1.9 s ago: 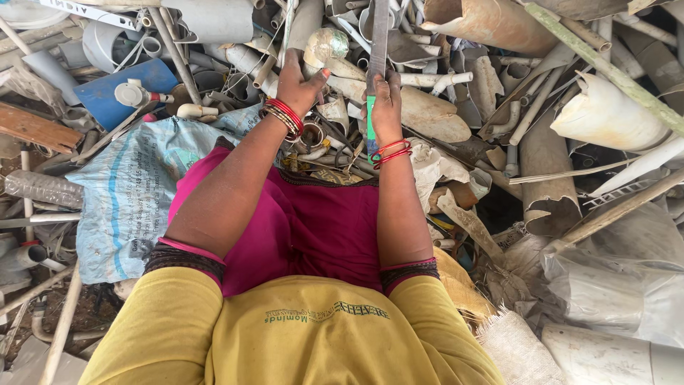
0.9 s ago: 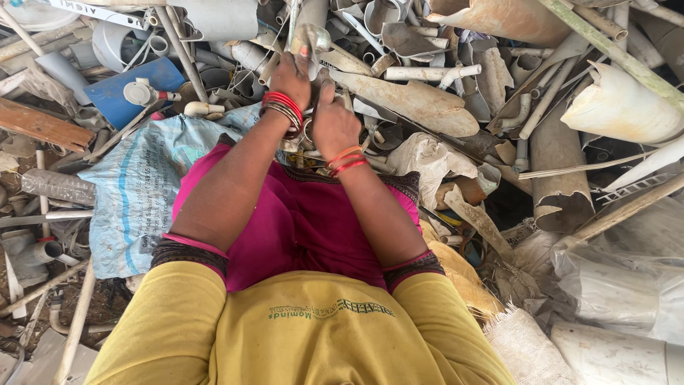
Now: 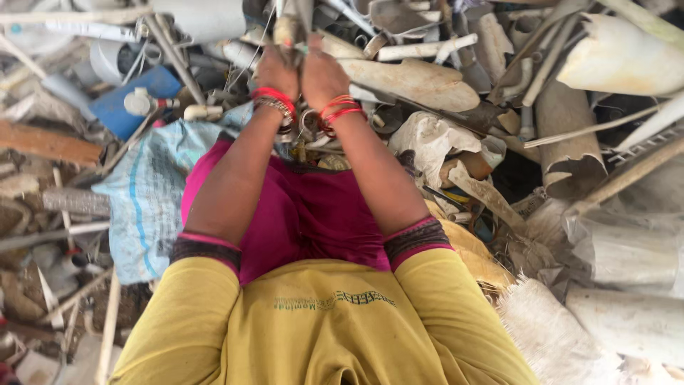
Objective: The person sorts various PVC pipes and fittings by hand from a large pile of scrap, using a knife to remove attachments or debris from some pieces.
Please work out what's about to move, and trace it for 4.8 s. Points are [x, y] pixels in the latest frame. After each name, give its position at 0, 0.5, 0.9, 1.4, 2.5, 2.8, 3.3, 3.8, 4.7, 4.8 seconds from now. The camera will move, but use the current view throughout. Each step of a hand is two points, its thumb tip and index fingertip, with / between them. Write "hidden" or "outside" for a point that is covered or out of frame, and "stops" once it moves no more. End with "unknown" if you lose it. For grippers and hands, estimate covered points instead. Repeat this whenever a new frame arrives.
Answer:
knife with green handle: [305, 24] [331, 34] [350, 42] [338, 42] [318, 62] [307, 53] [335, 50] [348, 50] [317, 61] [318, 62]
white PVC pipe with elbow fitting: [285, 43] [299, 44] [291, 67] [303, 51] [285, 58] [284, 59] [295, 68] [310, 74] [303, 109] [300, 117]
left hand: [287, 49]/[277, 51] [288, 47]/[282, 45] [287, 40]/[296, 45] [308, 50]/[303, 56] [286, 46]/[288, 52] [289, 46]/[282, 50] [300, 55]/[293, 46] [311, 72]/[302, 51] [289, 62]/[288, 62] [279, 56]/[287, 61]
right hand: [306, 63]/[315, 50] [328, 78]/[333, 70] [341, 72]/[349, 64] [334, 73]/[346, 65] [311, 90]/[317, 84] [306, 96]/[321, 78] [325, 70]/[335, 65] [322, 73]/[333, 51] [300, 105]/[305, 78] [302, 103]/[306, 77]

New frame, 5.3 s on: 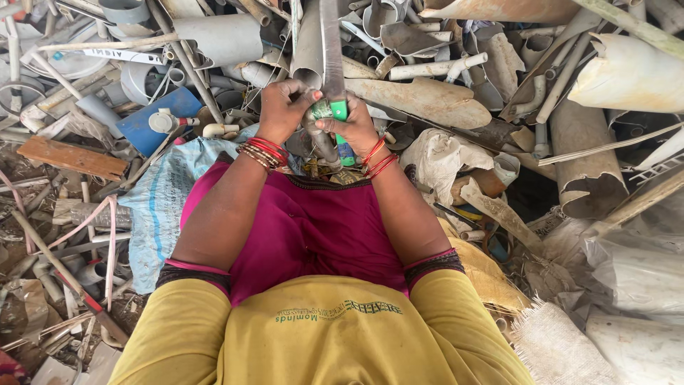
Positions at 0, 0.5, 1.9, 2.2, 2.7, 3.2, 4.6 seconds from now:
knife with green handle: [335, 80] [373, 75] [374, 66] [362, 76] [363, 56] [343, 73] [390, 77]
white PVC pipe with elbow fitting: [318, 130] [331, 133] [334, 89] [318, 85] [303, 104] [303, 109] [307, 108]
left hand: [317, 93]/[312, 95] [323, 91]/[334, 99] [322, 67]/[327, 99] [319, 76]/[315, 91] [296, 66]/[309, 83] [327, 96]/[317, 83] [333, 105]/[318, 84]
right hand: [320, 123]/[324, 96] [343, 101]/[349, 88] [346, 96]/[356, 87] [338, 104]/[348, 91] [353, 94]/[355, 94] [336, 109]/[335, 88] [365, 80]/[372, 78]

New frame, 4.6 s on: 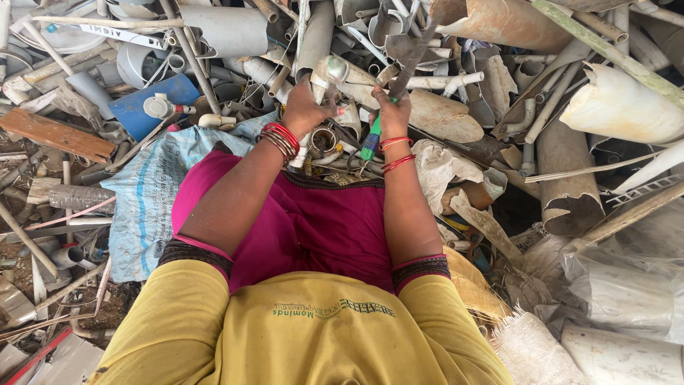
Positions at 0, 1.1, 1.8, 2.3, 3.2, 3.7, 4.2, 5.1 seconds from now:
knife with green handle: [398, 86] [378, 82] [339, 90] [331, 93] [335, 56] [327, 38] [364, 62] [379, 76]
white PVC pipe with elbow fitting: [314, 107] [323, 129] [310, 74] [310, 67] [310, 64] [310, 64] [315, 96] [334, 101]
left hand: [341, 107]/[328, 85] [332, 124]/[334, 92] [316, 67]/[296, 58] [320, 68]/[306, 63] [315, 69]/[298, 60] [317, 65]/[301, 62] [311, 61]/[322, 67] [337, 112]/[333, 99]
right hand: [374, 86]/[380, 85] [360, 94]/[368, 78] [331, 108]/[338, 96] [329, 98]/[343, 87] [324, 74]/[338, 65] [326, 72]/[339, 56] [356, 83]/[353, 81] [354, 113]/[367, 89]

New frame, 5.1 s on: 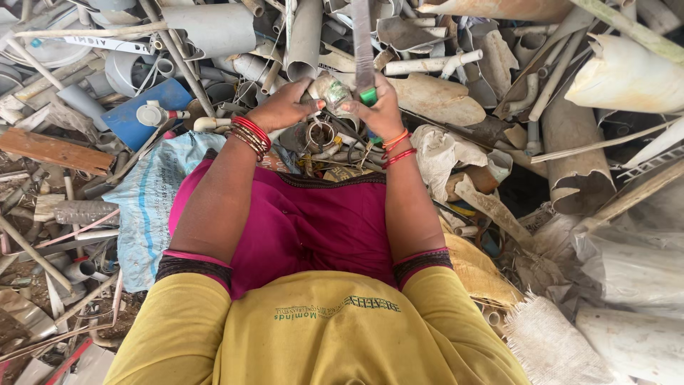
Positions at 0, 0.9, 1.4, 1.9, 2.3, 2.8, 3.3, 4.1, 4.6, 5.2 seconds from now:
knife with green handle: [364, 66] [321, 105] [342, 89] [324, 101] [315, 106] [332, 82] [340, 78] [330, 87] [343, 81] [371, 66]
white PVC pipe with elbow fitting: [321, 96] [301, 115] [302, 108] [302, 114] [296, 116] [297, 80] [309, 102] [306, 106] [295, 113] [304, 88]
left hand: [324, 108]/[320, 93] [314, 130]/[312, 100] [315, 122]/[315, 96] [315, 128]/[314, 103] [311, 127]/[311, 98] [310, 89]/[299, 59] [318, 114]/[310, 85] [315, 118]/[308, 93] [321, 117]/[316, 78] [323, 97]/[309, 72]
right hand: [342, 108]/[353, 80] [327, 137]/[349, 99] [332, 132]/[358, 101] [326, 135]/[352, 110] [322, 134]/[345, 113] [331, 114]/[349, 102] [331, 118]/[361, 92] [328, 123]/[340, 108] [338, 114]/[348, 111] [353, 99]/[371, 97]

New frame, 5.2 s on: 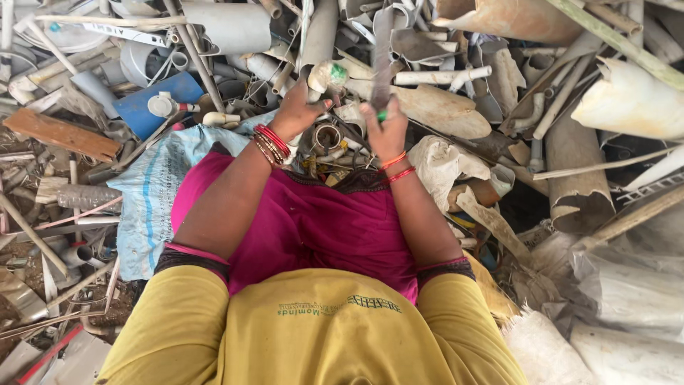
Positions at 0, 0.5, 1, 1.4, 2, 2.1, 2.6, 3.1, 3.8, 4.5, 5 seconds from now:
knife with green handle: [382, 75] [359, 81] [346, 91] [349, 87] [387, 76] [396, 73] [364, 82] [366, 95] [350, 102] [335, 97] [346, 103]
white PVC pipe with elbow fitting: [314, 91] [328, 106] [323, 120] [330, 144] [316, 109] [317, 110] [318, 130] [319, 110] [327, 94] [291, 63] [322, 76]
left hand: [332, 101]/[320, 76] [339, 118]/[328, 98] [340, 124]/[333, 108] [343, 120]/[338, 119] [330, 90]/[326, 78] [334, 95]/[329, 77] [343, 121]/[337, 97] [339, 117]/[345, 87] [341, 85]/[333, 78] [312, 71]/[305, 66] [344, 93]/[332, 88]
right hand: [362, 106]/[379, 105] [348, 116]/[379, 100] [347, 118]/[372, 105] [349, 113]/[369, 108] [371, 103]/[383, 103] [371, 102]/[388, 98] [351, 118]/[381, 103] [362, 108]/[359, 117] [349, 114]/[342, 121] [323, 122]/[333, 114] [337, 115]/[335, 119]

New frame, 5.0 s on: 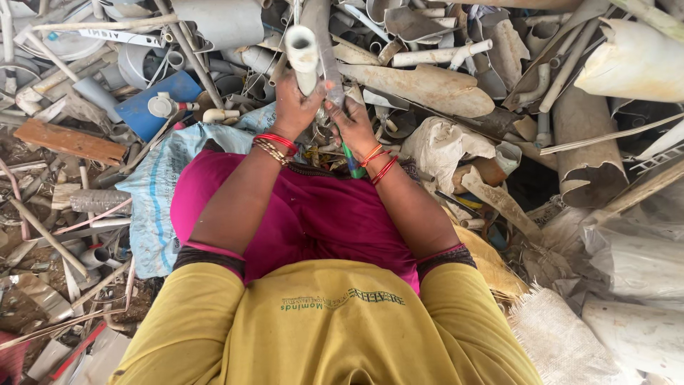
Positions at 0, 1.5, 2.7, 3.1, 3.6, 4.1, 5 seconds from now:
knife with green handle: [335, 91] [352, 81] [317, 82] [312, 144] [330, 75] [333, 45] [321, 53]
white PVC pipe with elbow fitting: [306, 66] [268, 63] [306, 61] [241, 47] [259, 51] [244, 53] [270, 65]
small metal tap fitting: hidden [332, 100] [338, 115] [326, 154] [338, 99] [338, 74] [319, 81]
left hand: [330, 81]/[317, 77] [282, 40]/[283, 54] [312, 57]/[319, 60] [285, 60]/[284, 62] [252, 32]/[262, 28] [249, 48]/[239, 35] [290, 72]/[274, 49]
right hand: [326, 104]/[325, 109] [338, 104]/[339, 109] [315, 125]/[324, 109] [323, 135]/[325, 136] [349, 95]/[353, 98] [349, 60]/[358, 64] [328, 68]/[335, 69]

